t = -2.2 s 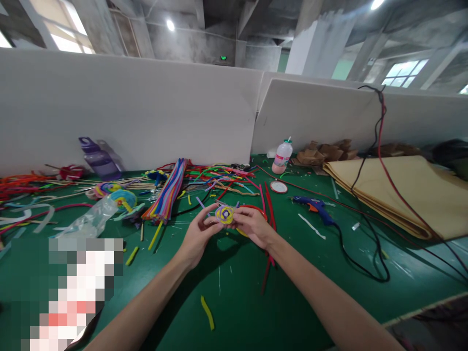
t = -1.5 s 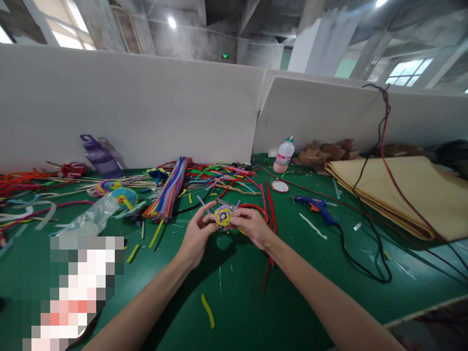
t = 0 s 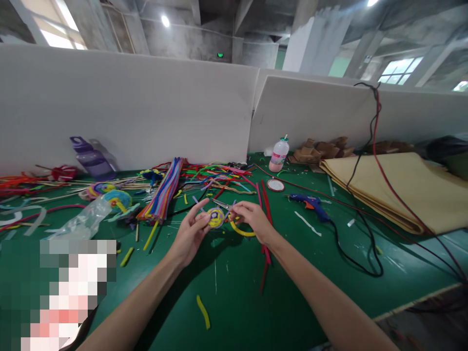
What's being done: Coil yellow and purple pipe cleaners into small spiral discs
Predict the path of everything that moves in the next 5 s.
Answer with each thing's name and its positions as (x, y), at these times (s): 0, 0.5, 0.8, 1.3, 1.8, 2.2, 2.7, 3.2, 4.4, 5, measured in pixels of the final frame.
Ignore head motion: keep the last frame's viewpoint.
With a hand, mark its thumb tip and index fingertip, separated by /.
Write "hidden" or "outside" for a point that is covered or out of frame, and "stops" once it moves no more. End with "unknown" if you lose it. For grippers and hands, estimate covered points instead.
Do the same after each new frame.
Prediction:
yellow and purple spiral disc: (215, 217) (219, 222) (218, 222) (217, 222) (218, 220) (219, 219) (220, 217) (219, 217) (225, 223) (223, 224)
left hand: (211, 217)/(209, 200) (214, 220)/(214, 201) (214, 220)/(214, 202) (212, 219)/(213, 201) (212, 217)/(212, 200) (215, 223)/(211, 200) (219, 226)/(209, 199) (212, 219)/(209, 200) (215, 222)/(216, 209) (217, 222)/(217, 208)
right hand: (234, 209)/(231, 213) (228, 223)/(226, 223) (227, 223)/(225, 223) (227, 223)/(227, 227) (226, 222)/(225, 224) (226, 222)/(232, 226) (227, 221)/(232, 223) (225, 224)/(221, 222) (231, 219)/(227, 221) (229, 221)/(225, 222)

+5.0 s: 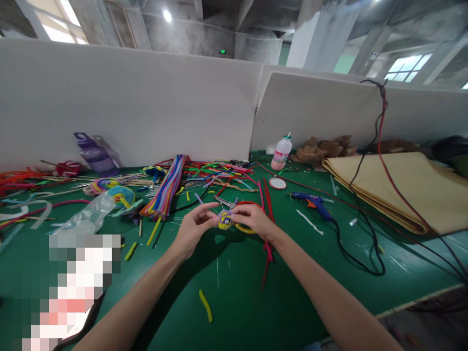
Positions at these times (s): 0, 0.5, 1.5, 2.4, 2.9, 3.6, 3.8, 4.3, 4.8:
yellow and purple spiral disc: (225, 220) (224, 219) (226, 218) (228, 223) (226, 222) (226, 213) (226, 213) (226, 217) (225, 208)
right hand: (231, 217)/(227, 218) (231, 216)/(227, 217) (234, 214)/(235, 216) (234, 213)/(235, 214) (234, 215)/(235, 217) (235, 209)/(235, 211) (235, 209)/(234, 210) (232, 210)/(227, 211) (232, 210)/(228, 211)

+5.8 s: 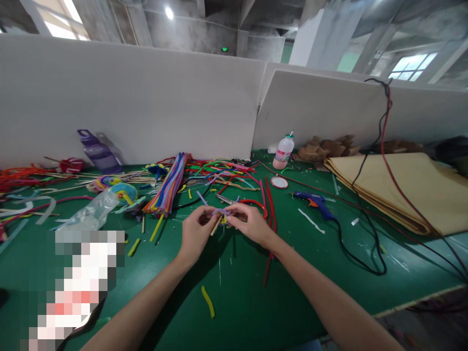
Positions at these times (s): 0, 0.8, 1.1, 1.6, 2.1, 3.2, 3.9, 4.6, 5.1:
left hand: (221, 214)/(218, 213) (221, 220)/(222, 221) (220, 220)/(223, 223) (218, 217)/(218, 216) (216, 220)/(217, 223) (221, 217)/(226, 204) (221, 216)/(218, 200) stops
right hand: (228, 219)/(223, 212) (229, 220)/(226, 218) (230, 221)/(229, 224) (229, 218)/(225, 211) (232, 219)/(230, 221) (238, 216)/(233, 217) (238, 200)/(233, 208) (235, 214)/(230, 212) (235, 216)/(234, 217)

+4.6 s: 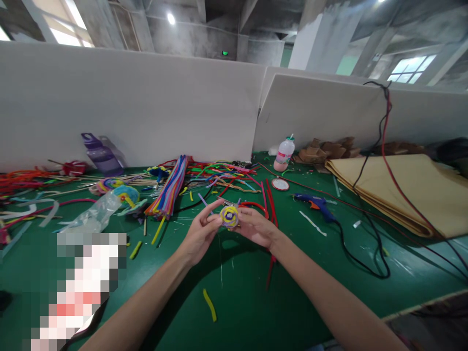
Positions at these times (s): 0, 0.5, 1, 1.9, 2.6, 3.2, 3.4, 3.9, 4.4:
yellow and purple spiral disc: (230, 216) (229, 220) (216, 204) (229, 221) (226, 227) (228, 263) (225, 276) (229, 273) (221, 225)
long yellow pipe cleaner: (159, 230) (159, 230) (159, 230) (159, 230) (159, 230) (159, 230) (159, 230) (151, 234) (161, 141)
bundle of multicolored pipe cleaners: (172, 186) (172, 186) (172, 186) (172, 186) (172, 186) (172, 186) (172, 186) (172, 186) (180, 171)
left hand: (222, 219)/(220, 200) (221, 217)/(219, 200) (210, 210)/(205, 194) (221, 223)/(222, 206) (222, 227)/(225, 212) (224, 256)/(239, 238) (220, 272)/(243, 253) (223, 268)/(242, 250) (212, 221)/(218, 207)
right hand: (237, 216)/(232, 215) (237, 218)/(235, 219) (249, 200)/(246, 196) (240, 206)/(239, 205) (234, 162)/(232, 165) (191, 190)/(188, 192) (161, 226)/(160, 229) (160, 223)/(162, 226) (153, 130)/(156, 133)

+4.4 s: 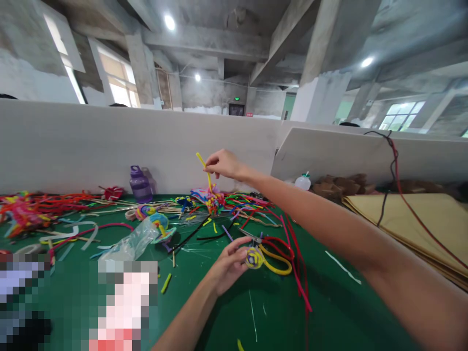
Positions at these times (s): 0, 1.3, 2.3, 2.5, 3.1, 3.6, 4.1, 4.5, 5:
yellow and purple spiral disc: (254, 258) (256, 258) (255, 255) (255, 255) (256, 259) (248, 248) (247, 246) (241, 245) (242, 246)
long yellow pipe cleaner: (208, 177) (295, 245) (303, 246) (304, 246) (292, 238) (288, 242) (290, 260) (279, 264) (276, 265)
bundle of multicolored pipe cleaners: (211, 200) (204, 213) stops
left hand: (247, 254)/(250, 239) (254, 257)/(254, 241) (253, 249)/(253, 246) (252, 248)/(252, 249) (252, 250)/(250, 243) (243, 242)/(240, 234) (242, 241)/(237, 230) (239, 240)/(233, 229) (239, 242)/(233, 231)
right hand: (204, 169)/(205, 171) (274, 239)/(268, 239) (264, 248)/(260, 248) (263, 249)/(260, 249) (268, 239)/(264, 238) (266, 244)/(261, 244) (263, 246)/(262, 251) (260, 251)/(254, 248) (258, 252)/(252, 247)

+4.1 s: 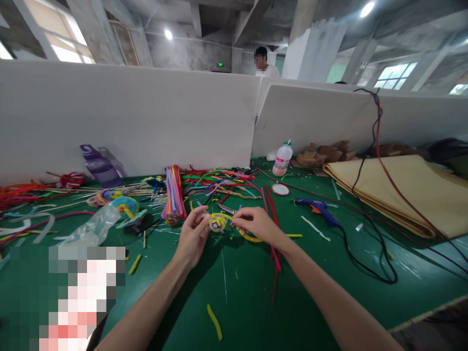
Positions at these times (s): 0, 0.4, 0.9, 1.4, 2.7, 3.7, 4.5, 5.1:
yellow and purple spiral disc: (217, 222) (213, 222) (215, 223) (214, 220) (235, 232) (231, 229) (225, 223) (224, 222)
long yellow pipe cleaner: (260, 231) (248, 237) (244, 238) (248, 239) (253, 229) (245, 220) (242, 216) (239, 212)
left hand: (211, 218)/(208, 208) (209, 217)/(204, 207) (210, 219)/(206, 209) (209, 218)/(204, 210) (228, 235)/(227, 234) (228, 235)/(224, 234) (220, 228)/(217, 227) (219, 228)/(215, 227)
right hand: (233, 221)/(234, 226) (229, 226)/(224, 224) (227, 227)/(222, 223) (222, 223)/(223, 227) (242, 229)/(242, 231) (240, 221)/(239, 224) (240, 215)/(240, 220) (242, 211)/(241, 215)

